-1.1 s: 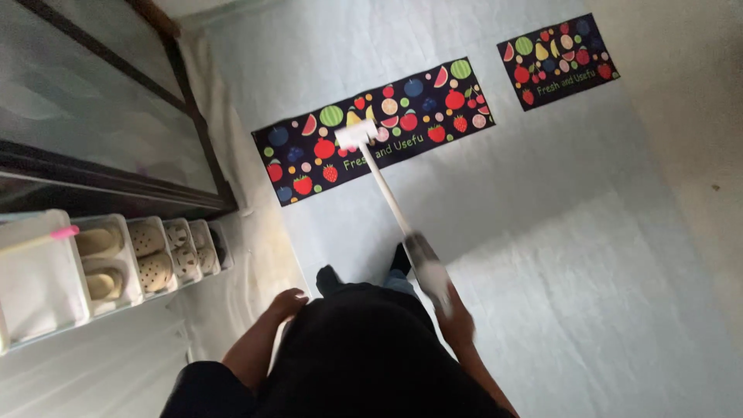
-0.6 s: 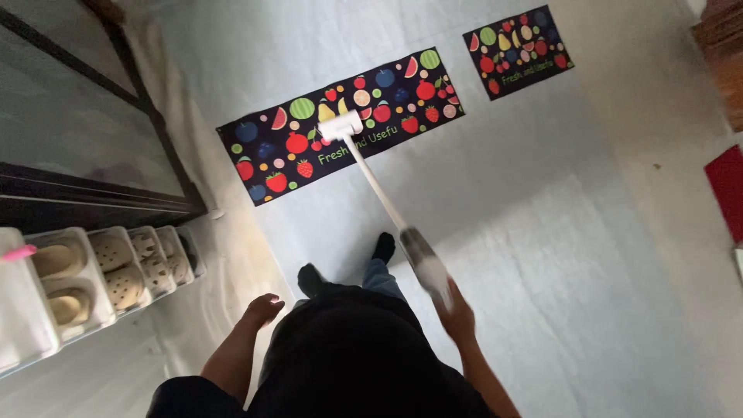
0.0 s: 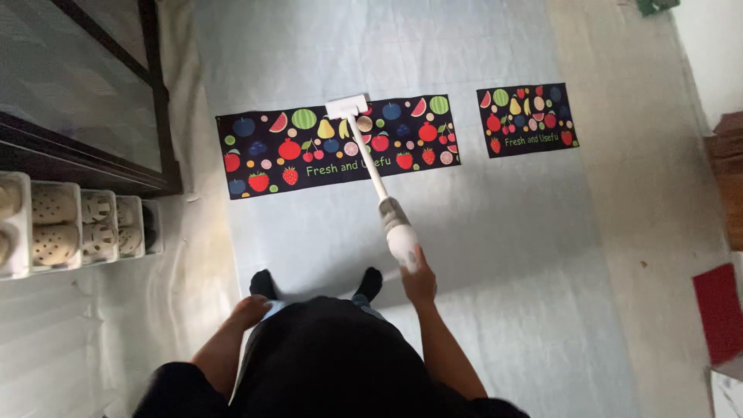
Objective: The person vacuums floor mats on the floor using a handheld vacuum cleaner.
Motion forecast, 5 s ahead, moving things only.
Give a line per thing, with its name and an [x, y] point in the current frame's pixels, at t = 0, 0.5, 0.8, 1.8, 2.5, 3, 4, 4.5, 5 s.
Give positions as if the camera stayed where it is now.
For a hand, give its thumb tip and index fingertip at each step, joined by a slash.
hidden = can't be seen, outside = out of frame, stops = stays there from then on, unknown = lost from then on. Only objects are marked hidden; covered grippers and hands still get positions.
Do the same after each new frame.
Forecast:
white stick vacuum cleaner: [389, 207] [423, 279] [423, 227] [418, 215] [440, 212] [471, 264] [479, 270] [477, 181] [502, 258]
left hand: [279, 301]/[274, 296] [317, 294]/[318, 289] [331, 276]/[323, 270] [312, 264]/[305, 258] [310, 263]/[300, 257] [355, 281]/[348, 277] [354, 270]/[344, 264] [368, 263]/[358, 259] [386, 292]/[373, 289]
right hand: [403, 265]/[419, 246] [441, 331]/[456, 313] [438, 284]/[452, 266] [427, 273]/[446, 254] [452, 263]/[469, 249] [490, 319]/[503, 304] [493, 323]/[508, 311] [494, 231]/[508, 218] [533, 311]/[544, 296]

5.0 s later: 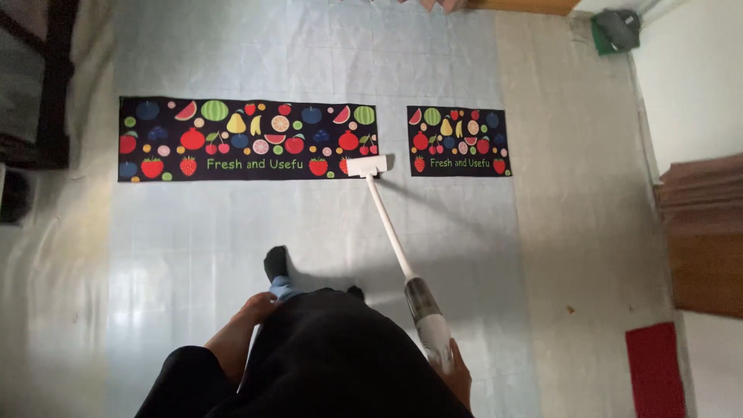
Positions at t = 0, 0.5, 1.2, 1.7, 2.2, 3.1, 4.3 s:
white stick vacuum cleaner: [414, 284] [422, 195] [430, 251] [425, 185] [464, 227] [452, 231] [397, 201]
left hand: [289, 299]/[281, 294] [313, 299]/[306, 291] [290, 322]/[280, 317] [358, 303]/[353, 303] [382, 295]/[372, 291] [390, 325]/[376, 323] [330, 341]/[319, 340]
right hand: [433, 347]/[450, 333] [437, 248]/[455, 226] [456, 315]/[473, 288] [455, 241]/[463, 211] [511, 277]/[515, 249] [492, 273]/[493, 240] [429, 247]/[436, 219]

